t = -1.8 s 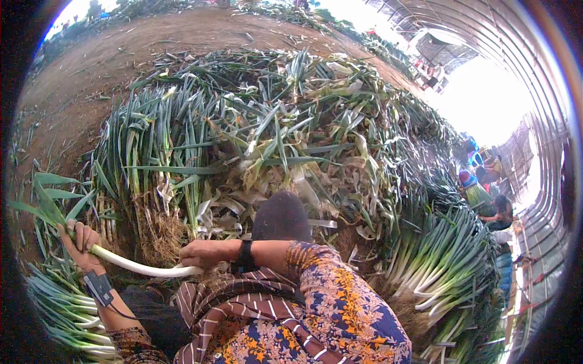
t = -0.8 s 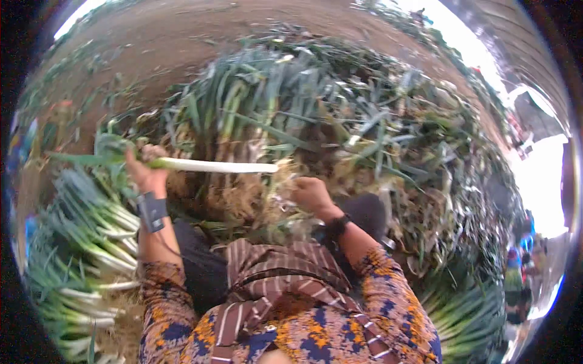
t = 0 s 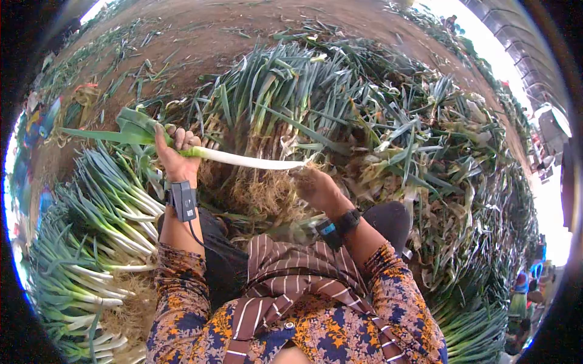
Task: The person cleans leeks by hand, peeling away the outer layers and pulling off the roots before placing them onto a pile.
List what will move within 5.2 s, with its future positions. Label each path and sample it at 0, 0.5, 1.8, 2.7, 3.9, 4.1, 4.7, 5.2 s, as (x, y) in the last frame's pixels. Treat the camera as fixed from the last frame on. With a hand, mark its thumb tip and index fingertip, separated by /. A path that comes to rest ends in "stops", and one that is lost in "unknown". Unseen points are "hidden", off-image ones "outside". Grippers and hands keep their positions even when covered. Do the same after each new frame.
leek with long white stalk: (204, 153) (207, 154) (198, 150) (204, 137) (278, 157) (297, 165) (327, 169) (313, 164)
left hand: (156, 125)/(171, 131) (158, 122)/(175, 130) (153, 126)/(165, 130) (206, 127)/(213, 128) (281, 187)/(272, 173) (309, 188)/(302, 178) (336, 188)/(338, 192) (311, 180)/(325, 182)
right hand: (303, 170)/(295, 170) (304, 169)/(300, 171) (325, 175)/(321, 174) (266, 198)/(262, 195) (286, 137)/(286, 136) (309, 143)/(305, 144) (319, 163)/(313, 158) (308, 165)/(306, 153)

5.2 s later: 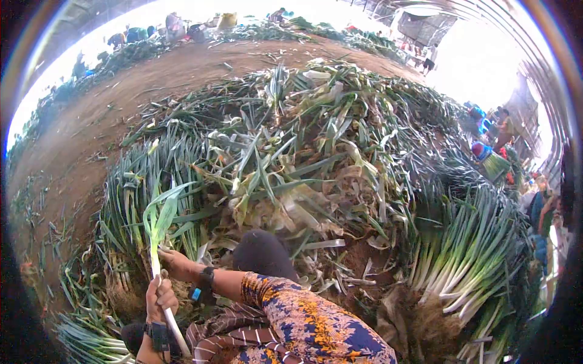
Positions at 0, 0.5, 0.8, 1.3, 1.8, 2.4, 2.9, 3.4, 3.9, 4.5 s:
leek with long white stalk: (156, 261) (159, 265) (163, 271) (169, 275) (167, 271) (168, 269) (168, 256) (173, 248) (179, 257) (177, 257)
left hand: (154, 277)/(164, 272) (160, 284)/(166, 287) (159, 285)/(170, 287) (172, 292)/(177, 294) (169, 295)/(166, 286) (161, 294)/(167, 299) (161, 311)/(170, 320) (175, 305)/(174, 297) (178, 309)/(178, 311) (175, 315)/(176, 316)
right hand: (160, 261)/(155, 252) (158, 256)/(155, 253) (159, 276)/(157, 278) (163, 288)/(164, 288) (169, 303)/(167, 299) (175, 268)/(180, 269) (161, 227)/(161, 235) (168, 215)/(161, 216) (177, 235)/(174, 238) (181, 252)/(183, 256)

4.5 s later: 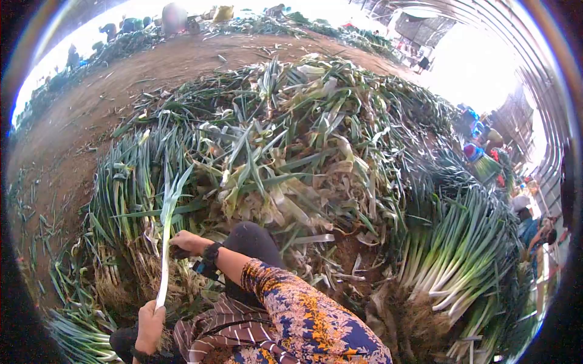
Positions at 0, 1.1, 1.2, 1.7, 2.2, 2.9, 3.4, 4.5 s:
leek with long white stalk: (165, 249) (151, 244) (151, 244) (156, 247) (152, 251) (153, 254) (141, 268) (147, 266)
white peeled leek layer: hidden hidden (145, 287) (143, 289) (141, 286) (139, 284) (177, 210) hidden
left hand: (163, 309)/(164, 310) (138, 292)/(144, 292) (139, 292)/(145, 292) (144, 294)/(150, 295) (150, 296)/(153, 292) (159, 301)/(159, 293) (144, 307)/(148, 305) (141, 307)/(142, 301)
right hand: (170, 244)/(172, 248) (155, 272)/(152, 266) (150, 275)/(150, 270) (151, 285)/(139, 272) (146, 285)/(139, 280) (146, 281)/(138, 273) (185, 214)/(183, 210) (155, 307)/(154, 304)

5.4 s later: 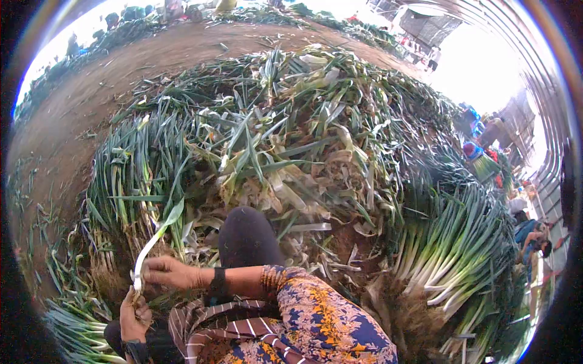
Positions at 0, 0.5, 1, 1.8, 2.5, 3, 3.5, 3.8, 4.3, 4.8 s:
leek with long white stalk: (146, 250) (139, 263) (148, 258) (156, 252) (143, 263) (139, 283) (121, 291) (127, 295) (123, 283) (132, 280)
left hand: (129, 288)/(136, 293) (143, 292)/(145, 297) (152, 297)/(152, 298) (157, 299)/(154, 298) (156, 301)/(154, 303) outside (125, 304)/(127, 299) (138, 312)/(133, 301) (137, 291)/(130, 283) (142, 280)/(135, 274)
right hand: (146, 276)/(146, 281) (164, 275)/(160, 268) (161, 288)/(154, 284) (156, 285)/(164, 291) (160, 249)/(161, 257) (130, 220)/(129, 229) (100, 241)/(97, 252) (110, 247)/(105, 256) (137, 294)/(138, 290) (147, 297)/(146, 296)

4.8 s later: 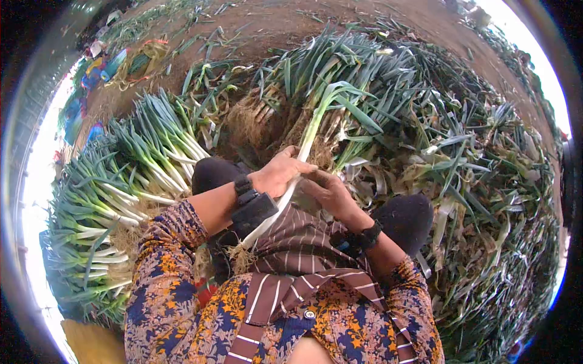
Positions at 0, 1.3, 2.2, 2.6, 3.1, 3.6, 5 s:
leek with long white stalk: (303, 155) (270, 179) (216, 342) hidden hidden hidden hidden
leek with long green leaves: hidden hidden hidden hidden hidden (341, 101) (404, 112)
left hand: (314, 165)/(310, 154) (272, 206)/(275, 197) (219, 336)/(226, 334) (218, 331)/(218, 333) (164, 212)/(165, 211) (280, 115)/(282, 116) (383, 81)/(401, 84)
right hand: (305, 183)/(300, 179) (315, 146)/(302, 151) (137, 202)/(139, 199) (299, 129)/(290, 122) (340, 143)/(338, 145) (326, 124)/(335, 130) (478, 249)/(469, 243)

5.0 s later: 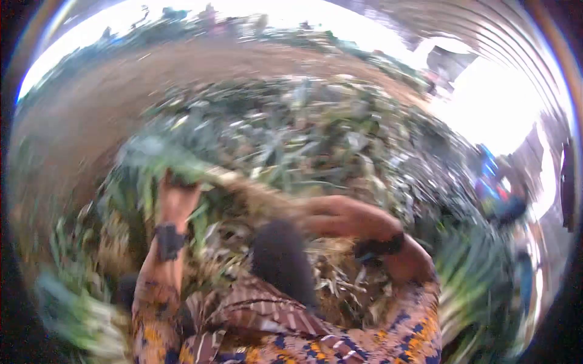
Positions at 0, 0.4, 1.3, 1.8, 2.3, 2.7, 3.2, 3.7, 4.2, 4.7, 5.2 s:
leek with long green leaves: (205, 173) (142, 167) (120, 224) (102, 231) (122, 223) (134, 220) (137, 210) (138, 227) (134, 244) (89, 286) (87, 277)
outer leek leaf strip: hidden hidden hidden hidden hidden hidden hidden (143, 182) (149, 199) (247, 175) hidden
left hand: (170, 168)/(183, 160) (117, 171)/(121, 167) (104, 231)/(104, 224) (87, 235)/(88, 226) (96, 232)/(98, 223) (108, 239)/(105, 224) (123, 229)/(116, 213) (131, 231)/(133, 228) (115, 241)/(118, 242) (61, 277)/(64, 269) (60, 264)/(64, 258)
right hand: (304, 223)/(300, 224) (205, 196)/(203, 187) (139, 227)/(142, 225) (226, 193)/(228, 194) (136, 232)/(134, 235) (145, 238)/(144, 243) (147, 222)/(149, 235) (152, 229)/(161, 239) (187, 203)/(192, 204) (256, 176)/(259, 176) (157, 238)/(149, 232)

